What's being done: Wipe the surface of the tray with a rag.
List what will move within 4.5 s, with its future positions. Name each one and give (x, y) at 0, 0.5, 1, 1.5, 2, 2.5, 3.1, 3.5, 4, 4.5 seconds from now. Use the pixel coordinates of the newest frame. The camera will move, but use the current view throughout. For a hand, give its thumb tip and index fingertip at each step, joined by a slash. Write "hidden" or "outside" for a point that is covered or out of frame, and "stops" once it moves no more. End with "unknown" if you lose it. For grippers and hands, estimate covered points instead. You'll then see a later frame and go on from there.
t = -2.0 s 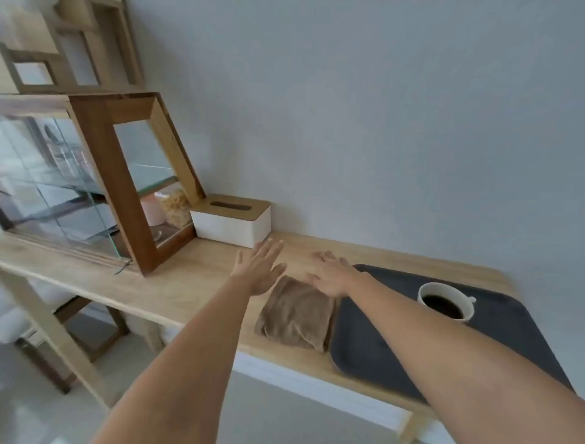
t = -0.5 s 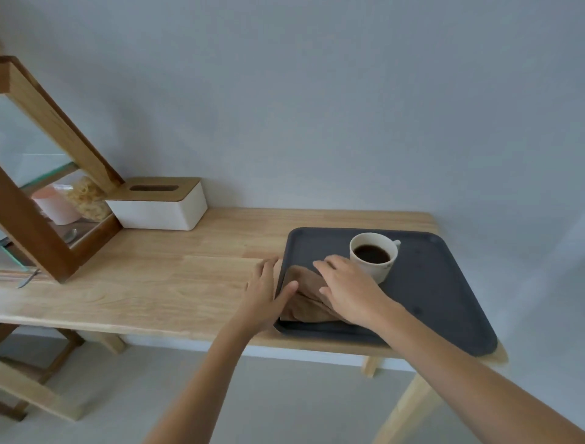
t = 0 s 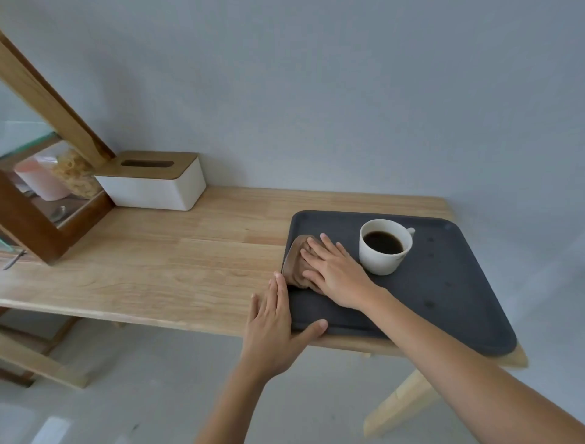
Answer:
brown cloth rag: (302, 264) (308, 233) (307, 245) (330, 287) (429, 307) (435, 315) (435, 315) (435, 315) (435, 315) (424, 305)
white cup of coffee: (384, 247) (384, 247) (384, 247) (384, 247) (384, 247) (384, 247) (364, 235) (320, 216) stops
left hand: (322, 320)/(277, 272) (324, 320)/(278, 272) (322, 320)/(277, 272) (322, 321)/(278, 272) (321, 320)/(277, 272) (371, 279)/(329, 231) (375, 250)/(349, 216) (327, 228)/(307, 201) (325, 243)/(293, 214) (347, 291)/(315, 260)
right hand: (305, 270)/(304, 246) (308, 247)/(300, 221) (310, 255)/(301, 232) (343, 296)/(313, 278) (452, 312)/(417, 302) (440, 241)/(425, 228) (398, 223)/(378, 215) (351, 205)/(333, 199) (357, 216)/(343, 199) (424, 316)/(402, 282)

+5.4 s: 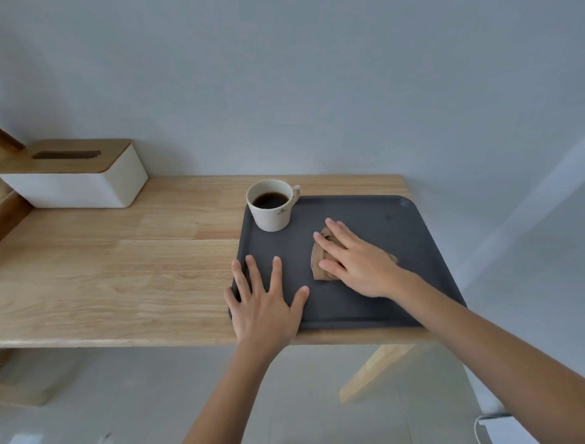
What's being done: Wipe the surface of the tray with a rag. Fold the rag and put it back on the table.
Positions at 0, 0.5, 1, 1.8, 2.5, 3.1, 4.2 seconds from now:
brown cloth rag: (334, 257) (373, 218) (381, 262) (364, 274) (391, 271) (295, 244) (179, 292)
left hand: (304, 286)/(275, 254) (304, 286)/(277, 254) (305, 287)/(279, 254) (304, 285)/(277, 255) (367, 250)/(369, 251) (248, 191)/(250, 186) (163, 289)/(173, 240)
right hand: (322, 261)/(316, 230) (366, 211)/(375, 195) (380, 260)/(387, 236) (369, 275)/(363, 246) (399, 302)/(402, 278) (314, 216)/(308, 220) (208, 271)/(218, 244)

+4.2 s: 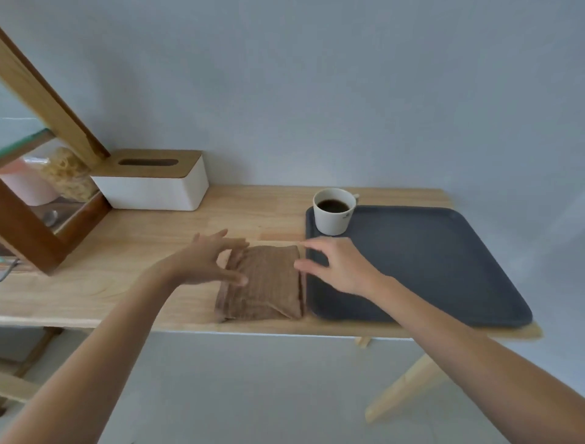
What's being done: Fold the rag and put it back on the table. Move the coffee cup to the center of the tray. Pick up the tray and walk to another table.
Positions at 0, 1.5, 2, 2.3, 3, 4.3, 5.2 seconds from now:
white cup of coffee: (334, 211) (403, 238) outside stops
dark gray tray: (409, 262) (409, 262) (404, 263) (400, 265) (533, 298) outside outside
left hand: (249, 279)/(250, 239) (381, 249)/(399, 223) (319, 246)/(313, 230) (318, 244)/(314, 231) (437, 233)/(435, 216) outside outside
right hand: (294, 264)/(295, 242) (445, 250)/(431, 238) (484, 254)/(483, 235) (490, 258)/(481, 239) outside unknown

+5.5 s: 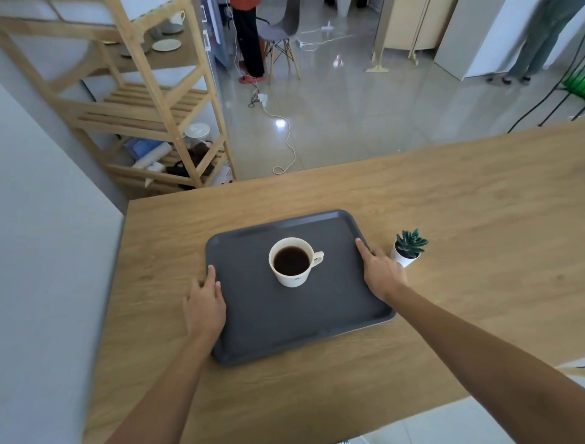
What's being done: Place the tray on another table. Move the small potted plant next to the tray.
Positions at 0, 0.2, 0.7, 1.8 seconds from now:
dark gray tray: (292, 284) (294, 283) (313, 290) (313, 290)
small succulent in white pot: (408, 248) (408, 248) (408, 248) (294, 172)
left hand: (215, 284)/(209, 267) (215, 284)/(209, 267) (323, 295)/(322, 274) (277, 172)/(288, 169)
right hand: (370, 262)/(360, 235) (369, 261)/(358, 236) (417, 259)/(409, 253) (321, 161)/(303, 169)

